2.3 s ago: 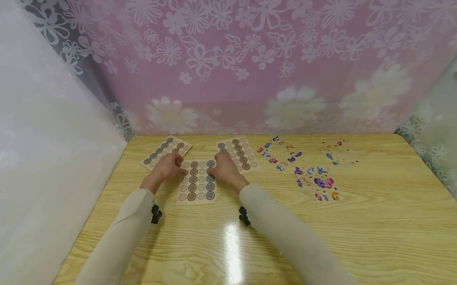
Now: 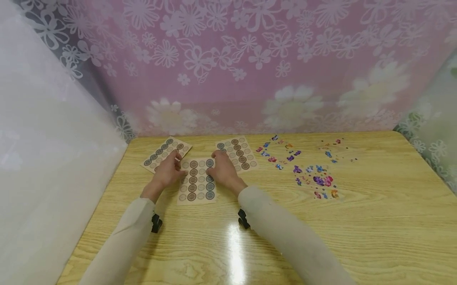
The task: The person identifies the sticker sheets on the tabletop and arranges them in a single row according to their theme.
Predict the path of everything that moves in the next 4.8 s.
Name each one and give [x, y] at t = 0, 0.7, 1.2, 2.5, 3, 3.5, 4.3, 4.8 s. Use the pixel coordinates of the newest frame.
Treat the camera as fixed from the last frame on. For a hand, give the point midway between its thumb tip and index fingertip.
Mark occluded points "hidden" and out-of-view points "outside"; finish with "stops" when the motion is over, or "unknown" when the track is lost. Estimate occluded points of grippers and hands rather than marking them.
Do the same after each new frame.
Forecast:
kraft sheet of round stickers: [197, 181] [197, 182] [195, 185] [156, 210] [149, 213] stops
left hand: [190, 165] [189, 163] [188, 166] [156, 189] [150, 190] stops
right hand: [214, 162] [216, 162] [214, 165] [179, 190] [172, 196] stops

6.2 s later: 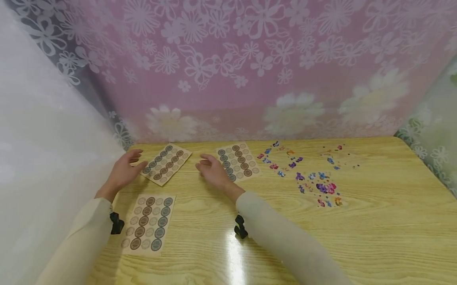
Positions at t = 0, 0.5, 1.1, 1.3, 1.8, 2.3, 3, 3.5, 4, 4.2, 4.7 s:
kraft sheet of round stickers: [166, 164] [166, 164] [169, 163] [172, 164] [177, 168] [180, 167] [183, 174] [188, 196] [194, 216] [192, 222] [192, 223]
left hand: [151, 155] [162, 151] [169, 155] [174, 156] [179, 157] [181, 151] [185, 160] [188, 177] [191, 194] [190, 198] [189, 199]
right hand: [204, 159] [202, 157] [200, 157] [199, 157] [197, 159] [198, 160] [204, 163] [210, 180] [216, 198] [215, 203] [213, 204]

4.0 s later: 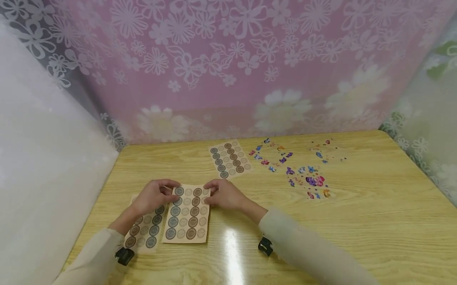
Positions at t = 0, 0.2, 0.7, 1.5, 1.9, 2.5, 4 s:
kraft sheet of round stickers: [188, 212] [186, 218] [185, 219] stops
left hand: [184, 191] [184, 195] [182, 197] stops
right hand: [209, 194] [208, 199] [206, 201] stops

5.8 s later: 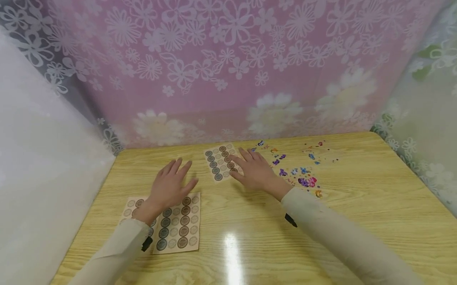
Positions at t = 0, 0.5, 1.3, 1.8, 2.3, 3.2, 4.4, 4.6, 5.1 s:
left hand: [199, 170] [207, 165] [209, 154] [210, 151] [213, 157] [213, 153] [213, 152] [213, 152] [215, 148]
right hand: [235, 164] [243, 153] [238, 145] [232, 145] [230, 147] [229, 147] [229, 147] [231, 146] [236, 143]

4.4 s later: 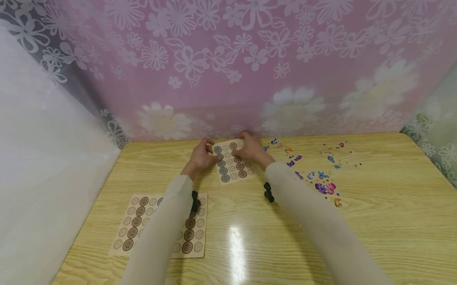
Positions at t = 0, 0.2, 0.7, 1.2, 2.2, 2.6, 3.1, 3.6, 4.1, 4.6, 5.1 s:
kraft sheet of round stickers: [234, 162] [234, 161] [233, 162] [237, 167] [233, 212] [231, 219] [232, 221] stops
left hand: [223, 150] [223, 150] [224, 145] [229, 152] [226, 192] [225, 199] stops
right hand: [240, 145] [242, 144] [247, 142] [253, 145] [253, 188] [252, 196] [252, 198] [251, 200] stops

